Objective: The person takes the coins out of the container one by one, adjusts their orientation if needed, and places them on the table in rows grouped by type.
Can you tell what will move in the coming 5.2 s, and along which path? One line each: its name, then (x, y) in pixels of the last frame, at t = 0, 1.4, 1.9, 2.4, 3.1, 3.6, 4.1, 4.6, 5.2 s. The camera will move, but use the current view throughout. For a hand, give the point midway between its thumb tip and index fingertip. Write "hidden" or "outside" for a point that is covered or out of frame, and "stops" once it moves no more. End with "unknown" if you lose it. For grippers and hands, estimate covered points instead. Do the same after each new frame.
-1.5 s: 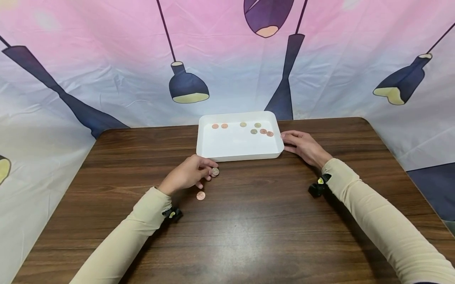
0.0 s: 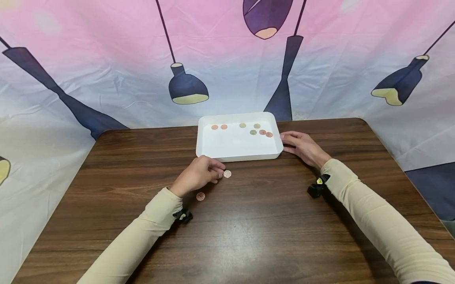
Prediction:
copper coin: (224, 127) hidden hidden (225, 126) (233, 138) stops
left hand: (216, 173) (229, 131) (231, 129) (221, 132) (225, 142) (227, 138) (229, 138) stops

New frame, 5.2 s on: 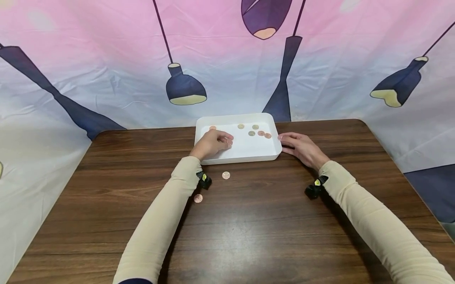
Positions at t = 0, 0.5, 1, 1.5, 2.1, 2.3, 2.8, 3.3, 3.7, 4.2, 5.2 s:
copper coin: (230, 142) (227, 138) (220, 147) (217, 163) (218, 189) (218, 192) (218, 196) (221, 196) (224, 196) stops
left hand: (226, 143) (223, 139) (214, 145) (211, 165) (212, 190) (214, 194) (213, 197) (216, 197) (218, 196) (214, 197) (223, 164)

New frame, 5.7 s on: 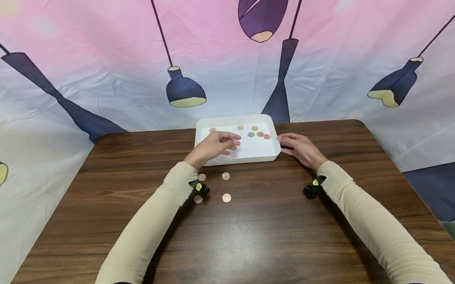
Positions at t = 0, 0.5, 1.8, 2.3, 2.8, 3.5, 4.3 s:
gold coin: (251, 134) (251, 134) (230, 143) stops
left hand: (232, 140) (239, 133) (221, 142) stops

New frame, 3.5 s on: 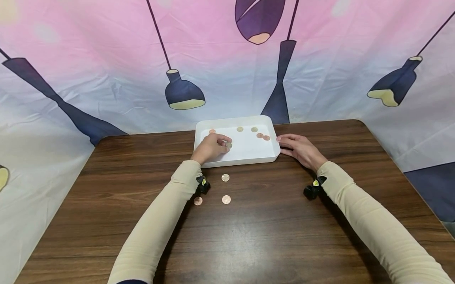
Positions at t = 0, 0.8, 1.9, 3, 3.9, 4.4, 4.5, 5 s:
gold coin: (229, 145) (227, 143) (224, 156) (235, 174) (242, 177) (244, 178) (245, 177) (248, 176)
left hand: (225, 146) (223, 143) (220, 158) (230, 176) (235, 177) (236, 178) (237, 178) (237, 173)

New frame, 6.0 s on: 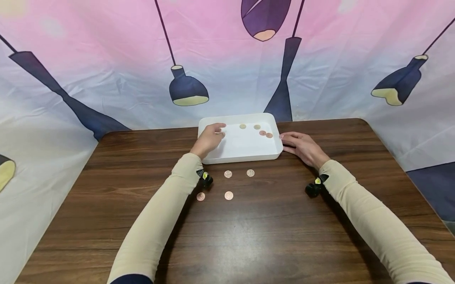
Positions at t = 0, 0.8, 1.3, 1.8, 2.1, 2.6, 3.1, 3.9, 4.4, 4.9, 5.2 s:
copper coin: (219, 131) (224, 136) (232, 140) (232, 140) (232, 140) (230, 140) (229, 141) (229, 139) (229, 141) (227, 147) (227, 151)
left hand: (219, 129) (215, 135) (223, 139) (228, 138) (228, 140) (225, 139) (225, 140) (225, 139) (224, 141) (223, 147) (222, 151)

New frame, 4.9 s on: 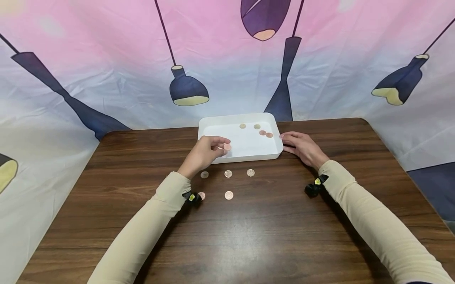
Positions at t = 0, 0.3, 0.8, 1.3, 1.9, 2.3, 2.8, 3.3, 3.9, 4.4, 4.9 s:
copper coin: (227, 147) (227, 151) (225, 149) (230, 163) (236, 187) (240, 192) (244, 193) (248, 192) (249, 193) (252, 194) (253, 194)
left hand: (223, 147) (222, 151) (220, 150) (225, 165) (232, 190) (237, 196) (240, 197) (243, 196) (245, 197) stops

